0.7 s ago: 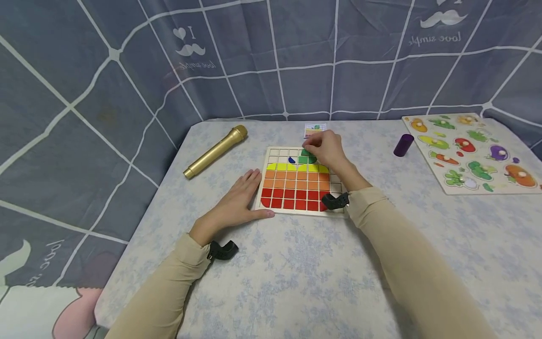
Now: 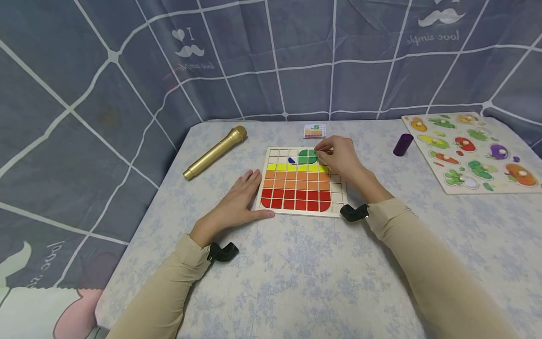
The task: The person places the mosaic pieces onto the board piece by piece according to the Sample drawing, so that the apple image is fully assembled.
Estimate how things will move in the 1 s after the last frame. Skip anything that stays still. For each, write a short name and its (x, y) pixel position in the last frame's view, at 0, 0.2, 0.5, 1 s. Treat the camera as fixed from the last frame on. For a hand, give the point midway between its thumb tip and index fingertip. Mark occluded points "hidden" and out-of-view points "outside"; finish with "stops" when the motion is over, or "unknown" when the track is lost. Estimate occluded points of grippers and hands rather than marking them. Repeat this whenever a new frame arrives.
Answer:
wooden grid board with apple mosaic: (302, 180) (302, 180) (312, 180) (327, 176)
left hand: (264, 193) (265, 193) (273, 193) (290, 189)
right hand: (315, 151) (330, 154) (349, 167) (383, 181)

